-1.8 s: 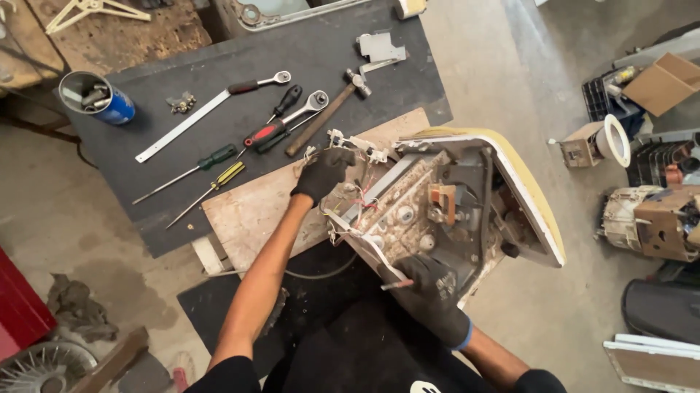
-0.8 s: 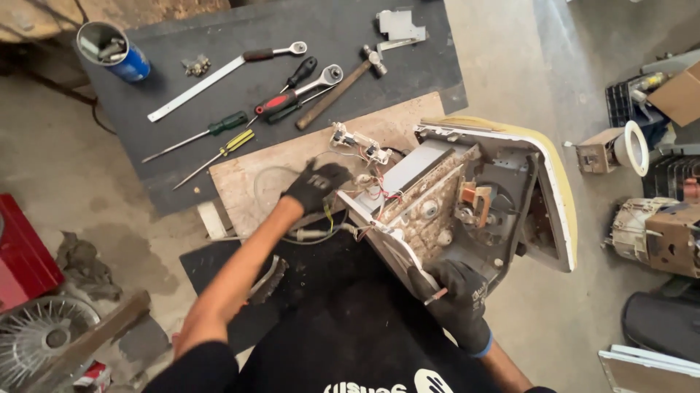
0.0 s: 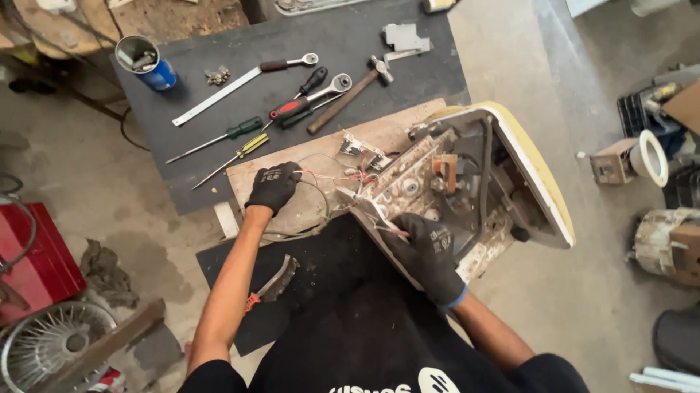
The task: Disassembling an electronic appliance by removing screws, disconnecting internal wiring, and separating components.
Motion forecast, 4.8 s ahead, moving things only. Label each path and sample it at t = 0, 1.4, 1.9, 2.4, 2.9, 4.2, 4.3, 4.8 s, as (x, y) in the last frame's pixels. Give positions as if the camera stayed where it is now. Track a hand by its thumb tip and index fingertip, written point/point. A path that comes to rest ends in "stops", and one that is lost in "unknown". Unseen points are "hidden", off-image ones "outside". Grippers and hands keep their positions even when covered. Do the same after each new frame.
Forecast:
open appliance chassis with yellow door: (454, 196) (465, 203) (471, 194) (449, 182) (450, 171) (481, 207) (477, 204) (453, 184)
thin red and black screwdriver: (396, 231) (547, 171) (544, 131) (514, 93) (508, 77) (479, 291) (474, 289) (465, 282)
looped grey power cable: (297, 207) (326, 226) stops
left hand: (295, 174)/(300, 170) (395, 228)/(389, 202) (425, 245)/(407, 236) (435, 254)/(413, 240) (441, 254)/(433, 247) (490, 266)/(489, 247) (494, 277)/(495, 250) (455, 246)/(472, 226)
right hand: (380, 232)/(389, 229) (537, 181)/(549, 168) (534, 152)/(539, 131) (507, 123)/(511, 94) (489, 116)/(502, 76) (473, 314)/(476, 294) (471, 310)/(473, 290) (461, 302)/(468, 281)

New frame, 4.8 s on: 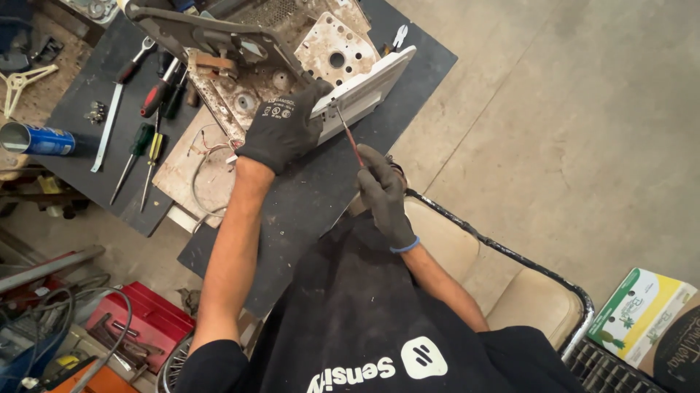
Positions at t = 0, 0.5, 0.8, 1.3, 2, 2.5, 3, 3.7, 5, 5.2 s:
open appliance chassis with yellow door: (282, 60) (283, 61) (281, 60) (282, 49) (271, 26) (273, 39) stops
thin red and black screwdriver: (355, 151) (355, 150) (355, 150) (360, 146) (353, 126) (361, 140) (367, 150) (370, 157) (372, 199) (377, 182)
left hand: (318, 122)/(328, 88) (318, 122)/(328, 86) (318, 123)/(328, 89) (322, 122)/(332, 92) (326, 122)/(340, 92) (326, 117)/(325, 87) (367, 126)/(364, 139) (363, 127)/(368, 122) (328, 196)/(324, 202) (260, 214)/(267, 214)
right hand: (364, 173)/(360, 147) (362, 174)/(357, 146) (363, 175)/(359, 148) (372, 141)/(372, 162) (366, 153)/(356, 125) (373, 157)/(359, 161) (360, 167)/(381, 139) (388, 165)/(372, 164) (385, 208)/(386, 195) (388, 200)/(390, 191)

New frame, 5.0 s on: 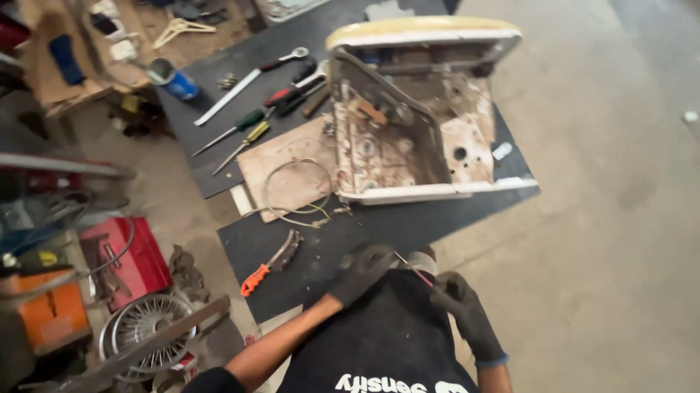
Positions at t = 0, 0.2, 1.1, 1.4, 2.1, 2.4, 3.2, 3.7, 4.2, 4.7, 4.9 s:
thin red and black screwdriver: (424, 278) (433, 265) (444, 245) (448, 244) (437, 237) (436, 235) (438, 241) (439, 239) (436, 229) stops
left hand: (387, 255)/(381, 258) (319, 238)/(324, 240) (273, 191)/(272, 194) (380, 253)/(380, 246) (437, 186)/(416, 184) (440, 187)/(415, 187) (441, 192)/(421, 192) (446, 207)/(429, 205) (439, 202)/(429, 198) (418, 200)/(410, 193) (409, 200)/(403, 194)
right hand: (433, 293)/(439, 282) (437, 286)/(441, 279) (452, 261)/(453, 257) (451, 257)/(450, 248) (437, 251)/(434, 233) (436, 250)/(434, 233) (440, 247)/(443, 235) (434, 264)/(434, 234) (436, 240)/(436, 226) (443, 241)/(428, 230) (446, 238)/(431, 225)

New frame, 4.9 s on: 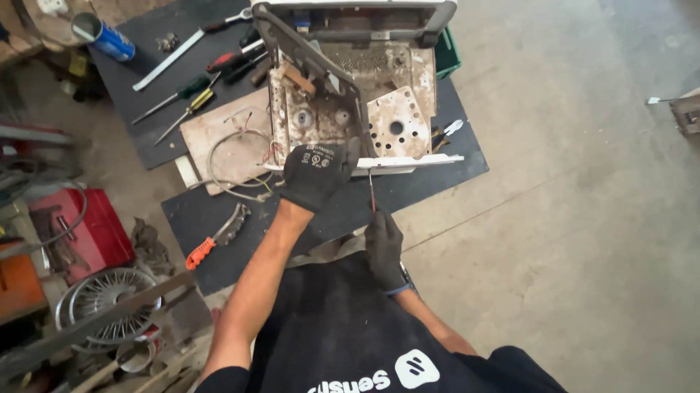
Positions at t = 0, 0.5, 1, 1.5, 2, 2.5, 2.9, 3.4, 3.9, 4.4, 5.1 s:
open appliance chassis with yellow door: (352, 87) (354, 86) (332, 120) stops
thin red and black screwdriver: (373, 204) (371, 200) (299, 235) (290, 231) (281, 227) stops
left hand: (347, 174)/(344, 167) (349, 172)/(348, 159) (191, 232)/(197, 219) (150, 228)/(164, 217) (218, 150)/(234, 152) (29, 35)/(31, 27) outside outside outside outside outside
right hand: (380, 212)/(368, 199) (376, 211)/(374, 202) (304, 248)/(320, 239) (295, 241)/(308, 235) (266, 268)/(286, 276) (177, 258)/(186, 260) (129, 160)/(130, 157) (79, 110)/(90, 110) (145, 96)/(157, 104) (112, 97)/(117, 97) (64, 83)/(92, 98)

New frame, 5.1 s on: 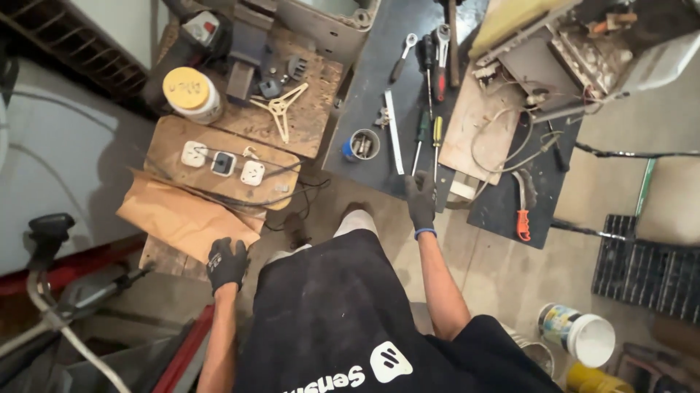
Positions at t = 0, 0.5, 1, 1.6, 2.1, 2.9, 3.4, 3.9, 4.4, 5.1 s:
yellow-handled screwdriver: (436, 144) (435, 138) (431, 142) (337, 125) (169, 195) (162, 187) stops
long white metal strip: (394, 132) (394, 132) (394, 132) (394, 132) (394, 132) (394, 132) (394, 132) (394, 132) (384, 122) (387, 117)
brown paper sheet: (186, 218) (181, 218) (180, 220) (184, 220) (190, 218) (166, 209) stops
left hand: (240, 238)/(229, 239) (242, 234)/(233, 240) (247, 234)/(236, 238) (250, 235)/(240, 235) (260, 233)/(244, 226) (238, 276)/(243, 283) (383, 237)/(368, 236) (451, 211)/(436, 208) (381, 114)/(367, 98) (383, 109)/(372, 105)
right hand: (409, 175)/(416, 173) (439, 146)/(438, 146) (428, 159)/(435, 161) (346, 157)/(343, 153) (190, 195)/(190, 196) (336, 215)/(340, 214) (464, 267)/(462, 266) (512, 275)/(508, 270) (390, 155)/(396, 154) (392, 123)/(385, 126)

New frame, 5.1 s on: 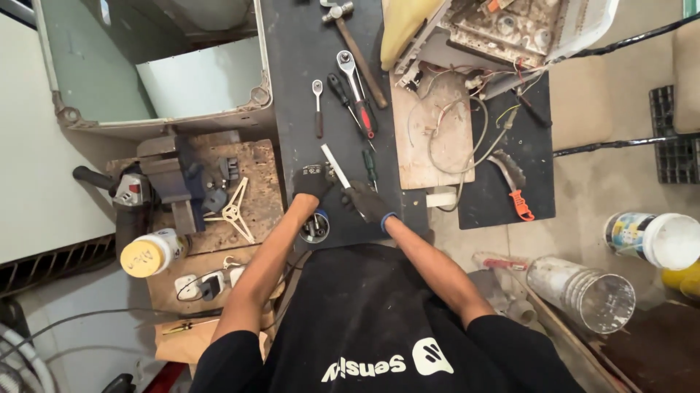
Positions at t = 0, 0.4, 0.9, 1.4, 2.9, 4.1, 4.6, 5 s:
long white metal strip: (341, 177) (344, 176) (355, 180) (361, 173) (402, 174) stops
left hand: (334, 173)/(323, 170) (334, 177)/(325, 164) (334, 175)/(322, 167) (333, 171)/(320, 166) (347, 158)/(343, 157) (375, 188)/(366, 183) (506, 211)/(493, 213) (520, 175)/(499, 177)
right hand: (346, 189)/(342, 190) (355, 191)/(355, 187) (366, 190)/(359, 194) (372, 183)/(364, 185) (405, 187)/(399, 187) (518, 227)/(510, 223) (581, 220)/(574, 219) (573, 144)/(570, 139)

